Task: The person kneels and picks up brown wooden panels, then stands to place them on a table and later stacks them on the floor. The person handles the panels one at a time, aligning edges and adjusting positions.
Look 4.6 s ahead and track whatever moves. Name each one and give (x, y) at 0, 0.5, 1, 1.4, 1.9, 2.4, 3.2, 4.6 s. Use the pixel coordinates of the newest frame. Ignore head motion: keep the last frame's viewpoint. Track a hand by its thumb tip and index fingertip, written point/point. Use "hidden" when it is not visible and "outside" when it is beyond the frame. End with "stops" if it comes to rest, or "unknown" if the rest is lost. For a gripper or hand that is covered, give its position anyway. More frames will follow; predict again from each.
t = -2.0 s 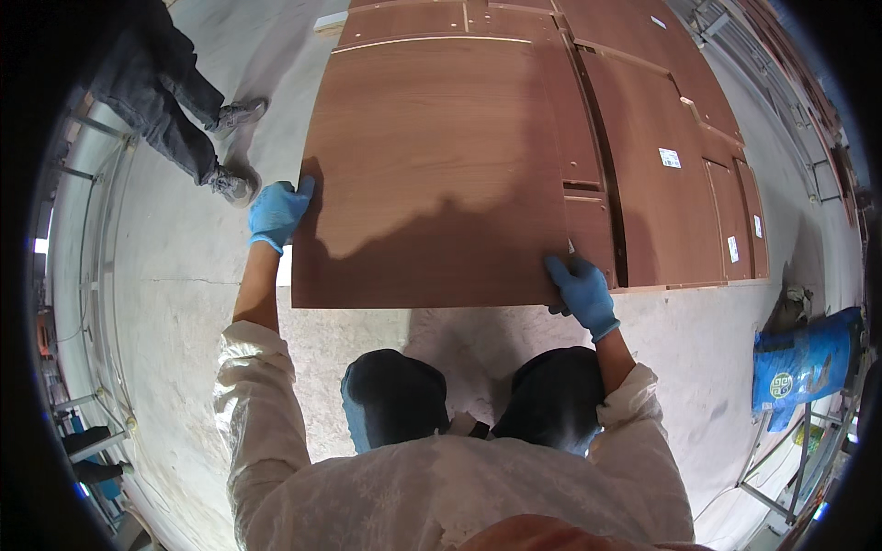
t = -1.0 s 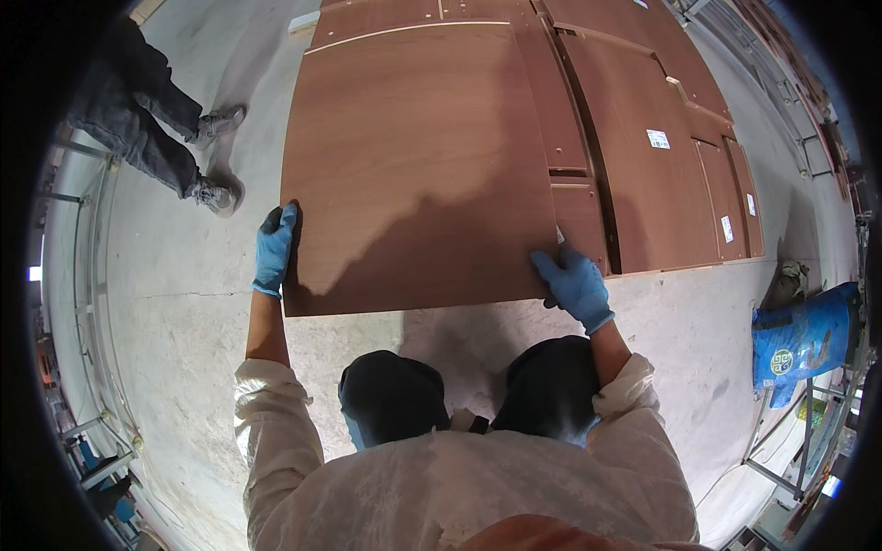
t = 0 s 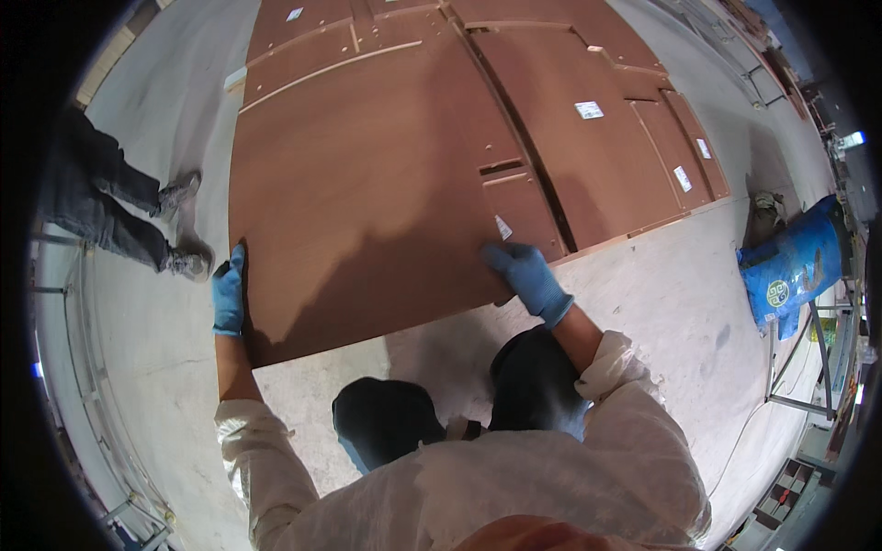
large brown grooved wooden panel: (358, 196) (358, 185) (330, 168) (348, 252) (345, 247) (336, 264) (193, 259) (376, 267)
left hand: (238, 249)/(249, 266) (241, 254)/(247, 281) (198, 356)/(215, 322) (255, 409)/(245, 374) (262, 436)/(253, 397) (261, 430)/(256, 396) (191, 467)/(163, 451) (379, 416)/(369, 397)
right hand: (484, 247)/(482, 263) (488, 244)/(489, 249) (534, 298)/(531, 291) (550, 347)/(553, 342) (574, 213)/(592, 182) (561, 331)/(560, 330) (437, 15)/(468, 48) (552, 181)/(549, 176)

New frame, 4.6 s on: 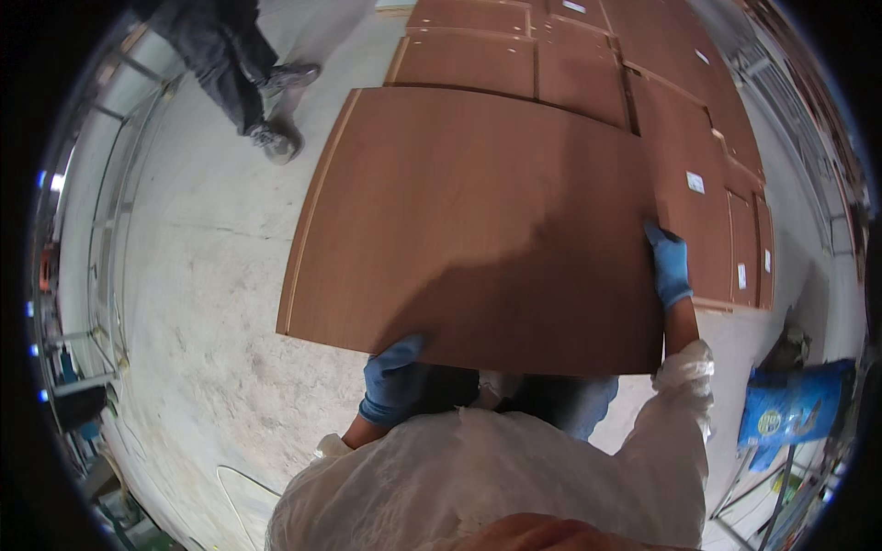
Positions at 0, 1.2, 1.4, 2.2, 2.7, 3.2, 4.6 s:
large brown grooved wooden panel: (480, 220) (516, 241) (517, 241) (486, 274) (488, 280) (467, 270) (459, 266)
left hand: (418, 352)/(416, 331) (411, 343)/(416, 309) (416, 346)/(414, 309) (414, 431)/(438, 421) (245, 259)/(272, 245) (281, 243)/(279, 233) (276, 242)/(273, 236)
right hand: (647, 224)/(644, 219) (644, 227)/(635, 235) (645, 225)/(636, 232) (635, 285)/(633, 292) (629, 295)/(630, 299) (629, 163)/(655, 152) (633, 162)/(657, 154)

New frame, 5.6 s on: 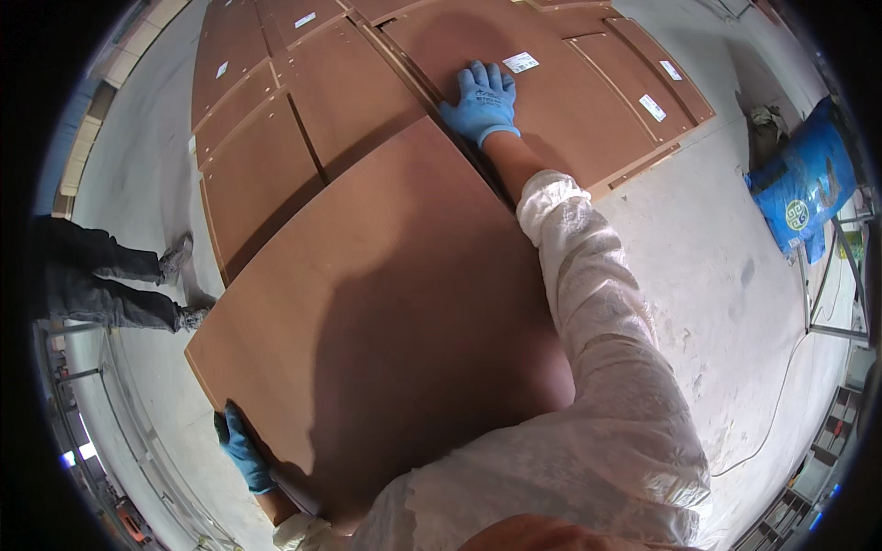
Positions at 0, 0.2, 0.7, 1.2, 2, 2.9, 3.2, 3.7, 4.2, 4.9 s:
large brown grooved wooden panel: (382, 317) (383, 317) (386, 312) (385, 312) (390, 305) (326, 260) (353, 264) (354, 265) (356, 269) (366, 270)
left hand: (228, 409)/(230, 402) (229, 409)/(231, 403) (227, 405)/(233, 400) (226, 407)/(230, 401) (229, 406)/(233, 399) (203, 301)/(204, 298) (224, 293)/(227, 290) (230, 289)/(233, 286) (238, 286)/(241, 288) (246, 288)/(242, 291)
right hand: (445, 105)/(465, 72) (445, 105)/(466, 71) (515, 154)/(537, 113) (508, 193)/(523, 149) (531, 206)/(547, 170) (474, 177)/(496, 147) (496, 188)/(518, 160) (507, 194)/(520, 171) (512, 188)/(517, 168) (527, 180)/(530, 169)

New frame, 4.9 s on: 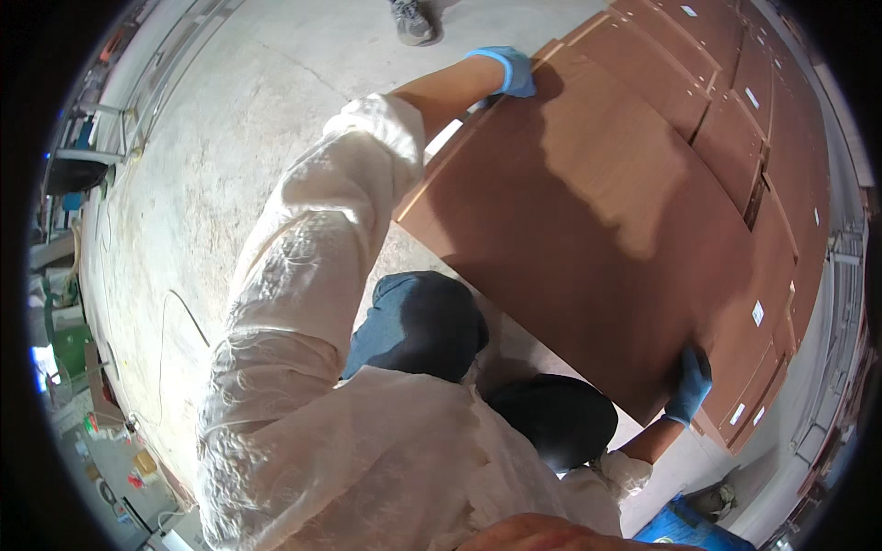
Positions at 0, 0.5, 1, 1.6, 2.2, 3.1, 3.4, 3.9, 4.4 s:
large brown grooved wooden panel: (595, 231) (602, 219) (590, 204) (603, 230) (614, 221) (624, 195) (624, 185) (607, 156) (593, 146)
left hand: (532, 92)/(513, 82) (524, 88)/(512, 102) (520, 89)/(507, 100) (503, 82)/(496, 81) (512, 63)/(505, 62) (531, 46)/(525, 46) (429, 99)/(440, 90) (450, 164)/(452, 142) (445, 152)/(457, 141)
right hand: (690, 349)/(692, 344) (699, 354)/(698, 366) (633, 370)/(671, 345) (586, 384)/(623, 338) (607, 361)/(633, 318) (637, 332)/(663, 296) (616, 323)/(652, 282) (563, 279)/(598, 228) (564, 267)/(598, 217)

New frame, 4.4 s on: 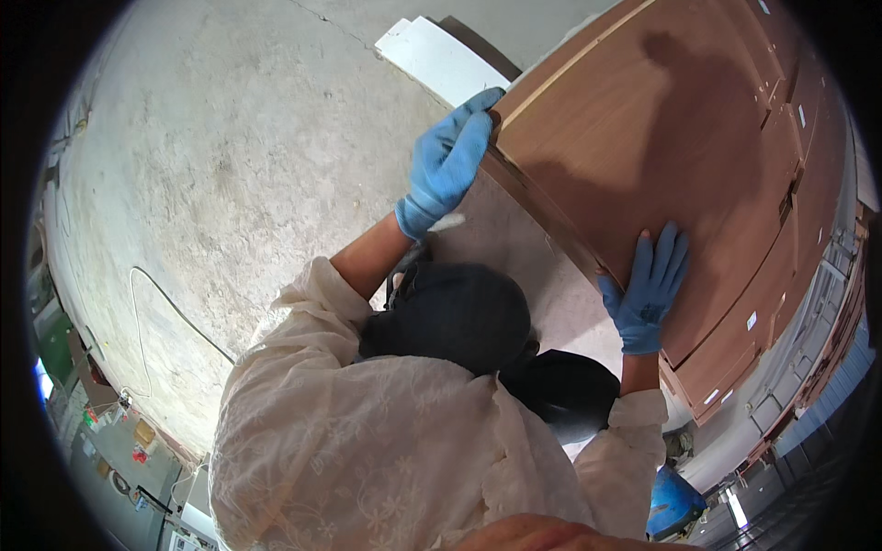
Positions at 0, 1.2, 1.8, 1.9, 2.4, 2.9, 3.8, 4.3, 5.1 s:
left hand: (480, 120)/(491, 100) (504, 153)/(496, 95) (489, 98)/(505, 74) (490, 114)/(499, 85) (497, 131)/(503, 103) (485, 128)/(497, 116) (498, 130)/(502, 104) (493, 127)/(503, 102) (500, 134)/(501, 112)
right hand: (598, 270)/(648, 228) (590, 248)/(635, 203) (599, 239)/(641, 200) (592, 248)/(624, 218) (575, 236)/(586, 226) (576, 231)/(583, 225) (571, 224)/(581, 224) stops

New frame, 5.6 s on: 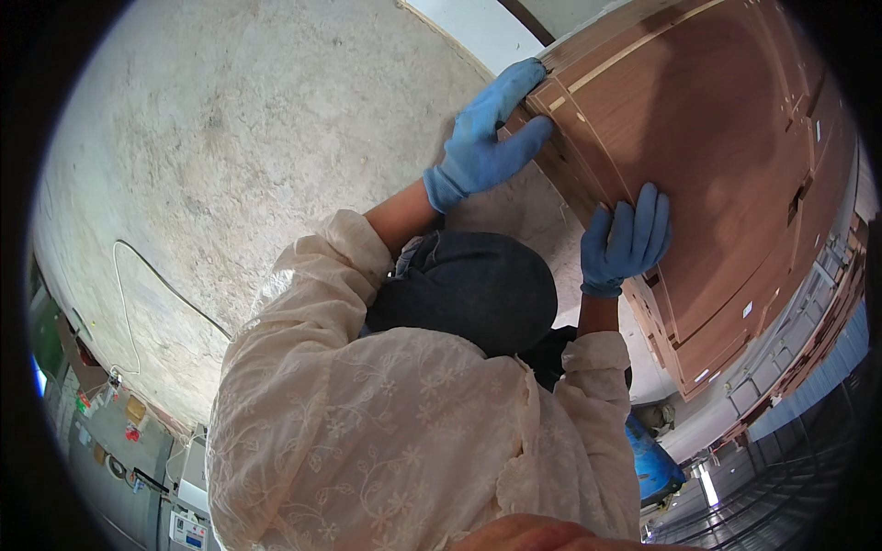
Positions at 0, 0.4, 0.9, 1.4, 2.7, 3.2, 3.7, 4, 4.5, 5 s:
large brown grooved wooden panel: (696, 152) (695, 150) (696, 146) (701, 169) (695, 194) (703, 189) (712, 190) (709, 190) (711, 186) (709, 166)
left hand: (541, 127)/(535, 67) (554, 114)/(544, 64) (550, 104)/(544, 68) (537, 99)/(531, 66) (517, 51)/(520, 32) (518, 63)/(524, 40) (512, 60)/(517, 35) (507, 59)/(513, 35) (509, 68)/(513, 53) (543, 93)/(525, 58)
right hand: (612, 203)/(617, 205) (583, 172)/(602, 167) (585, 171)/(598, 167) (580, 179)/(595, 168) (648, 295)/(688, 294) (649, 297)/(683, 297) (652, 301)/(682, 299) (654, 299)/(685, 299) (658, 300)/(688, 300) (658, 306)/(689, 299)

